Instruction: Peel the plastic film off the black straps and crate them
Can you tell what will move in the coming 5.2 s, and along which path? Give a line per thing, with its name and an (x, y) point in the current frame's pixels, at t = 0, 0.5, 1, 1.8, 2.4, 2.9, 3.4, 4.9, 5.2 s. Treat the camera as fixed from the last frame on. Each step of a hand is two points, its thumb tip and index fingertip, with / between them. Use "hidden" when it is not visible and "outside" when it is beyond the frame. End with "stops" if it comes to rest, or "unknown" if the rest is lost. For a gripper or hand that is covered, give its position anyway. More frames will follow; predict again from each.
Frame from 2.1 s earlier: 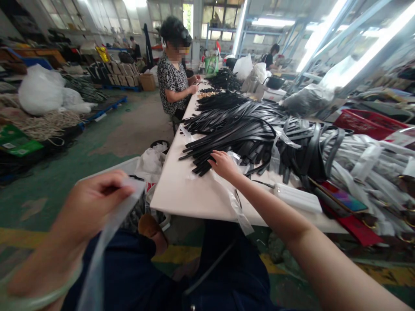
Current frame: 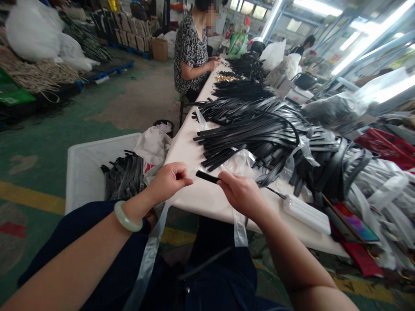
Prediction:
clear plastic sleeve: (152, 246) (159, 257) (150, 257) (137, 270) (161, 270) (160, 229) (167, 207) (167, 198) (183, 222)
black strap: (224, 182) (225, 187) (225, 183) (221, 180) (228, 172) (292, 112) (248, 150) (211, 169) (208, 196)
left hand: (195, 180)/(181, 184) (198, 190)/(196, 194) (200, 191)/(200, 192) (201, 187)/(200, 189) (211, 189)/(207, 189) (243, 131)/(244, 136) (240, 153)/(233, 154) (203, 172)/(199, 175) (217, 191)/(215, 194)
right hand: (219, 181)/(221, 186) (215, 188)/(220, 189) (208, 185)/(217, 186) (218, 179)/(222, 180) (227, 168)/(234, 169) (305, 96)/(315, 95) (261, 155)/(265, 154) (232, 171)/(234, 164) (217, 177)/(198, 163)

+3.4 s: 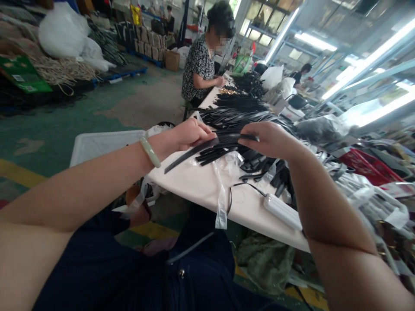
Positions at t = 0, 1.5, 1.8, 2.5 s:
clear plastic sleeve: (162, 173) (163, 171) (173, 190) (175, 180)
black strap: (227, 138) (200, 153) (195, 173) (180, 182)
left hand: (221, 140)/(216, 140) (194, 155)/(190, 158) (202, 170)/(201, 172) (159, 170)/(161, 172)
right hand: (235, 141)/(240, 144) (214, 153)/(218, 151) (202, 157)/(191, 148) (181, 160)/(182, 167)

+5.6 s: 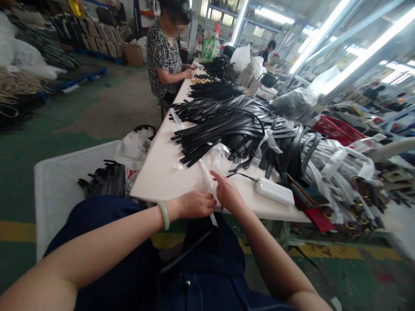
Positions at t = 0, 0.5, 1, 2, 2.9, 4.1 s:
clear plastic sleeve: (209, 190) (181, 216) (96, 293) (81, 180) (110, 185) (105, 207)
black strap: hidden hidden (203, 159) (202, 145) (207, 169) (188, 165)
right hand: (219, 185)/(209, 170) (192, 168)/(188, 157) (190, 163)/(189, 157) (189, 141)/(193, 144) (180, 173)/(184, 178) (171, 175)/(168, 179)

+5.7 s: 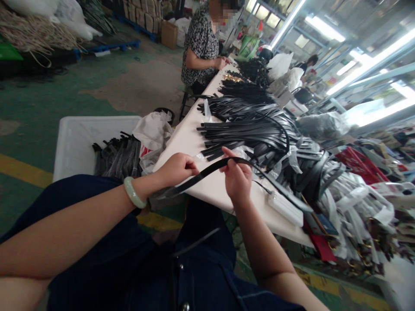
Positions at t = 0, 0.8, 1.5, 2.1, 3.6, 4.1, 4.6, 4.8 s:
clear plastic sleeve: (165, 195) (180, 197) (208, 178) (202, 180) (120, 172) hidden hidden hidden
black strap: (227, 162) (203, 181) (221, 179) (205, 180) (120, 172) hidden hidden hidden
left hand: (198, 175)/(196, 177) (211, 175)/(205, 179) (201, 191)/(193, 192) (200, 180)/(198, 194) unknown
right hand: (223, 164)/(218, 152) (213, 174)/(205, 168) (247, 157)/(241, 152) (212, 181)/(215, 183) (128, 135)/(133, 147) (139, 120)/(147, 117) (206, 180)/(208, 163) (208, 180)/(209, 164)

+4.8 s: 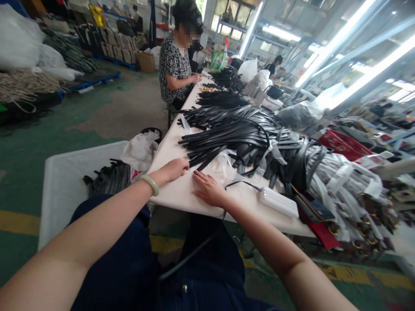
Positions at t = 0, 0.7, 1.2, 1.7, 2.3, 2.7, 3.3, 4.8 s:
clear plastic sleeve: (195, 169) (168, 200) (121, 252) (145, 246) (133, 245) (138, 247) (145, 247) (147, 226)
black strap: hidden hidden hidden hidden (217, 157) (212, 170) (206, 170) (196, 194)
right hand: (193, 192)/(193, 175) (191, 178)/(189, 164) (168, 199)/(165, 202) (180, 182)/(181, 188) (207, 165)/(214, 174) (185, 182)/(189, 188) (178, 187)/(183, 195) (188, 186)/(180, 186)

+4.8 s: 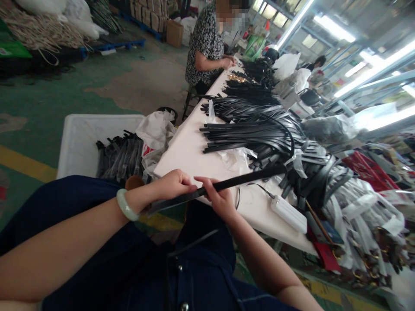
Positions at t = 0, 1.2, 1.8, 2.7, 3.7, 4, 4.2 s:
clear plastic sleeve: (167, 205) (212, 186) (208, 217) (194, 197) (95, 175) (102, 168) hidden
black strap: (220, 185) (226, 185) (208, 217) (194, 197) (95, 175) (102, 168) hidden
left hand: (199, 189)/(185, 196) (191, 190)/(186, 196) (190, 180)/(186, 180) (200, 190)/(204, 182) (21, 218)/(9, 235) (74, 240)/(70, 255) unknown
right hand: (215, 175)/(205, 173) (268, 165)/(256, 159) (195, 189)/(194, 189) (201, 192)/(199, 192) (140, 128)/(141, 138) (118, 129)/(121, 135) (135, 113)/(140, 117)

